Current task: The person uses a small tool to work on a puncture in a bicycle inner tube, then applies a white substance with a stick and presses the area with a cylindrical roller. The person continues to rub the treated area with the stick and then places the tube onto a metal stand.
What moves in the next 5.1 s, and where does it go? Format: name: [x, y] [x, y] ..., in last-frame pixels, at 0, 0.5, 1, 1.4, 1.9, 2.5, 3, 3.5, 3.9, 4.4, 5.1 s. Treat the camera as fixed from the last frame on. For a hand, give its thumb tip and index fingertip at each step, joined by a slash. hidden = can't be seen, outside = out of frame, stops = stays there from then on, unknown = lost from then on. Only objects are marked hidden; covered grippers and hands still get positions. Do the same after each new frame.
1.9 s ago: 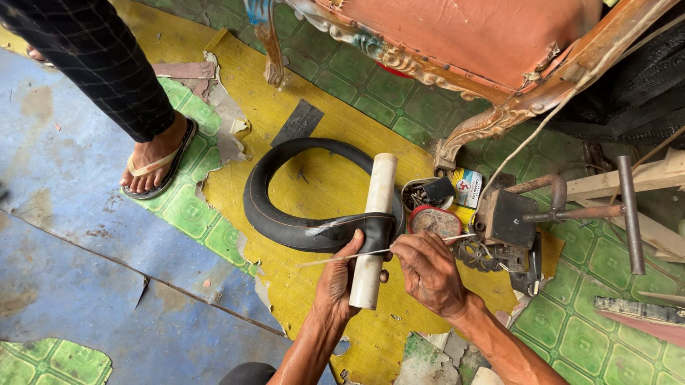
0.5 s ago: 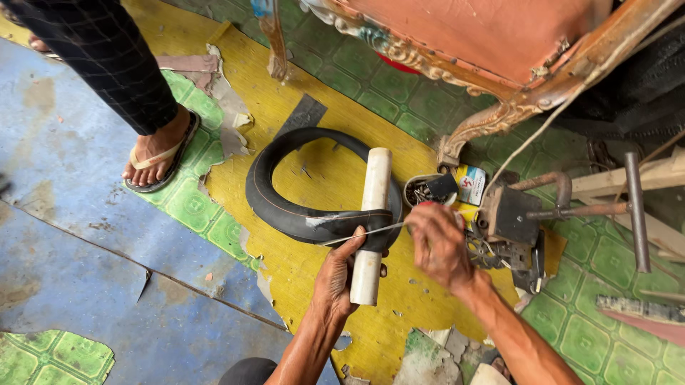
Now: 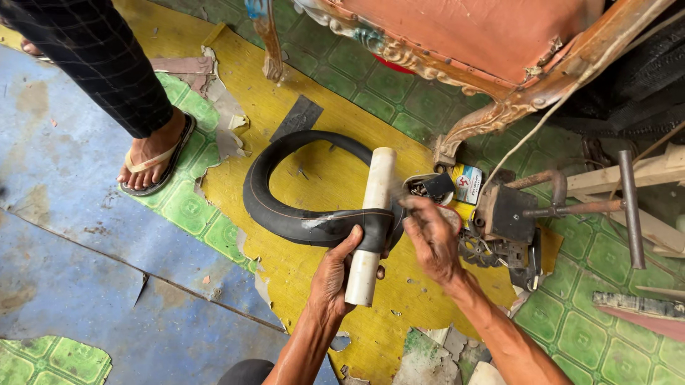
black rubber inner tube: [302, 227] [303, 230] [301, 227] [325, 194] [311, 242] [309, 243] [306, 244] [303, 243] [308, 245] [318, 256] [335, 263]
white cylindrical pipe: [371, 228] [374, 239] [375, 239] [387, 250] [366, 307] [356, 325] [359, 313] [367, 314] [374, 317] [372, 320] [384, 324]
thin flat scraping stick: [405, 199] [409, 214] [416, 236] [454, 204] [419, 245] [412, 249] [406, 232] [406, 242] [422, 243] [407, 242] [414, 251]
left hand: [356, 227]/[376, 232] [359, 232]/[376, 250] [363, 238]/[372, 255] [387, 261]/[376, 238] [346, 239]/[385, 269] [367, 242]/[372, 249] [359, 243]/[362, 244] [352, 245]/[375, 270] [359, 243]/[383, 261] [351, 245]/[387, 278] [364, 253]/[425, 280]
right hand: [403, 224]/[401, 210] [395, 232]/[394, 233] [389, 246]/[397, 242] [417, 202]/[428, 198] [389, 237]/[394, 224] [393, 272]/[411, 240] [393, 268]/[404, 237] [398, 249]/[399, 239] [402, 249]/[401, 244] [394, 254]/[380, 239] [399, 261]/[382, 242]

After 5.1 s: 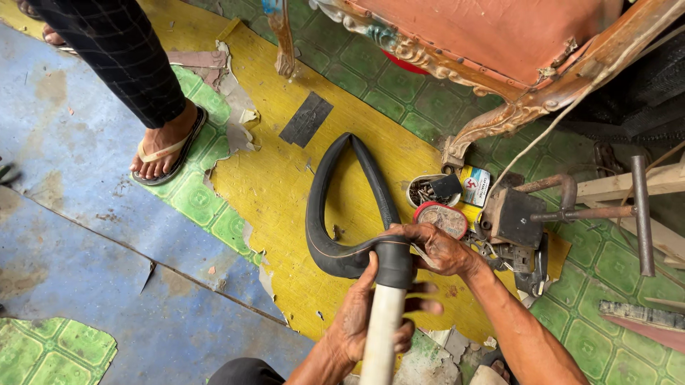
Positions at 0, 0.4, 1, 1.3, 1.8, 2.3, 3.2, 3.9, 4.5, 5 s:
black rubber inner tube: [339, 259] [328, 244] [321, 228] [320, 229] [324, 233] [325, 236] [322, 220] stops
white cylindrical pipe: [385, 321] [367, 316] [361, 303] [361, 302] [358, 305] [356, 305] [362, 303] stops
thin flat scraping stick: [418, 251] [413, 222] [383, 238] [390, 232] [401, 222] [390, 240] [393, 239] [393, 235] [397, 218] [390, 232]
left hand: [368, 250]/[429, 279] [348, 239]/[385, 255] [337, 223]/[371, 244] [338, 223]/[372, 243] [341, 224]/[381, 243] [341, 226]/[383, 245] [345, 219]/[374, 243] [352, 221]/[377, 241] [343, 220]/[377, 235] [341, 215]/[373, 234]
right hand: [403, 260]/[387, 241] [400, 241]/[389, 227] [401, 248]/[401, 245] [395, 245]/[383, 238] [407, 237]/[393, 230] [404, 231]/[393, 227] [409, 233]/[393, 226] [408, 234]/[394, 224] [403, 227]/[392, 219] [405, 226]/[394, 220]

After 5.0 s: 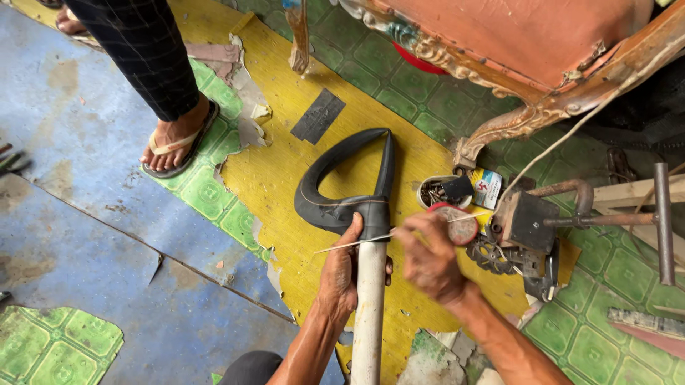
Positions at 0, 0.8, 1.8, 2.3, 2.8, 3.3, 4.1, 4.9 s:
thin flat scraping stick: [400, 232] [414, 217] [410, 229] [403, 228] [410, 213] [412, 208] [406, 229] [412, 207]

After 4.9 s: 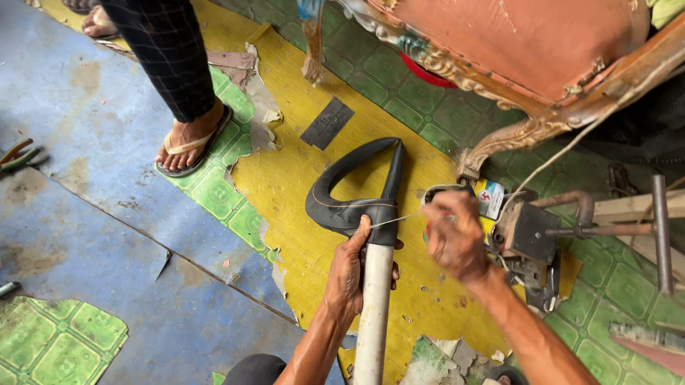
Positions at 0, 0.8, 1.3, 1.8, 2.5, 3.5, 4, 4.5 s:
thin flat scraping stick: [417, 213] [407, 229] [416, 216] [413, 214] [410, 218] [414, 222] [422, 211] [412, 214]
right hand: [433, 228]/[416, 219] [420, 229]/[406, 222] [425, 221]/[415, 215] [416, 223]/[410, 222] [421, 225]/[402, 218] [419, 218]/[405, 215] [424, 221]/[407, 209] [426, 225]/[410, 216]

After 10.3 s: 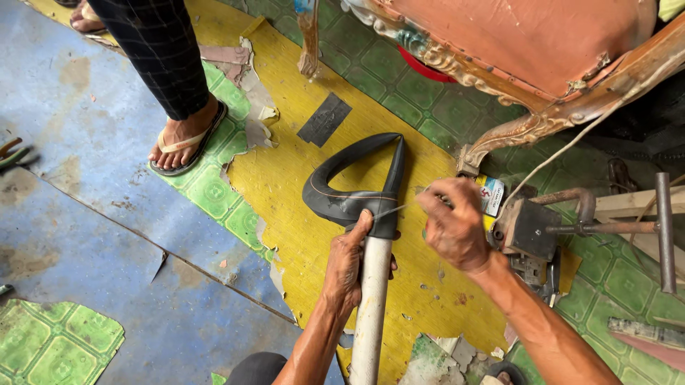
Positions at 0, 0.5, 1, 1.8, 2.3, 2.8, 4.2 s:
thin flat scraping stick: [422, 200] [422, 195] [413, 211] [406, 220] [408, 214] [417, 211] [391, 214]
left hand: [365, 213]/[391, 233] [363, 213]/[390, 233] [353, 212]/[384, 226] [351, 209]/[386, 223] [348, 213]/[381, 223] [352, 211]/[384, 222] [357, 209]/[386, 237]
right hand: [428, 215]/[412, 205] [427, 217]/[412, 212] [424, 222]/[412, 214] [418, 216]/[407, 212] [421, 216]/[409, 211] [423, 220]/[414, 215] [410, 244]/[410, 242]

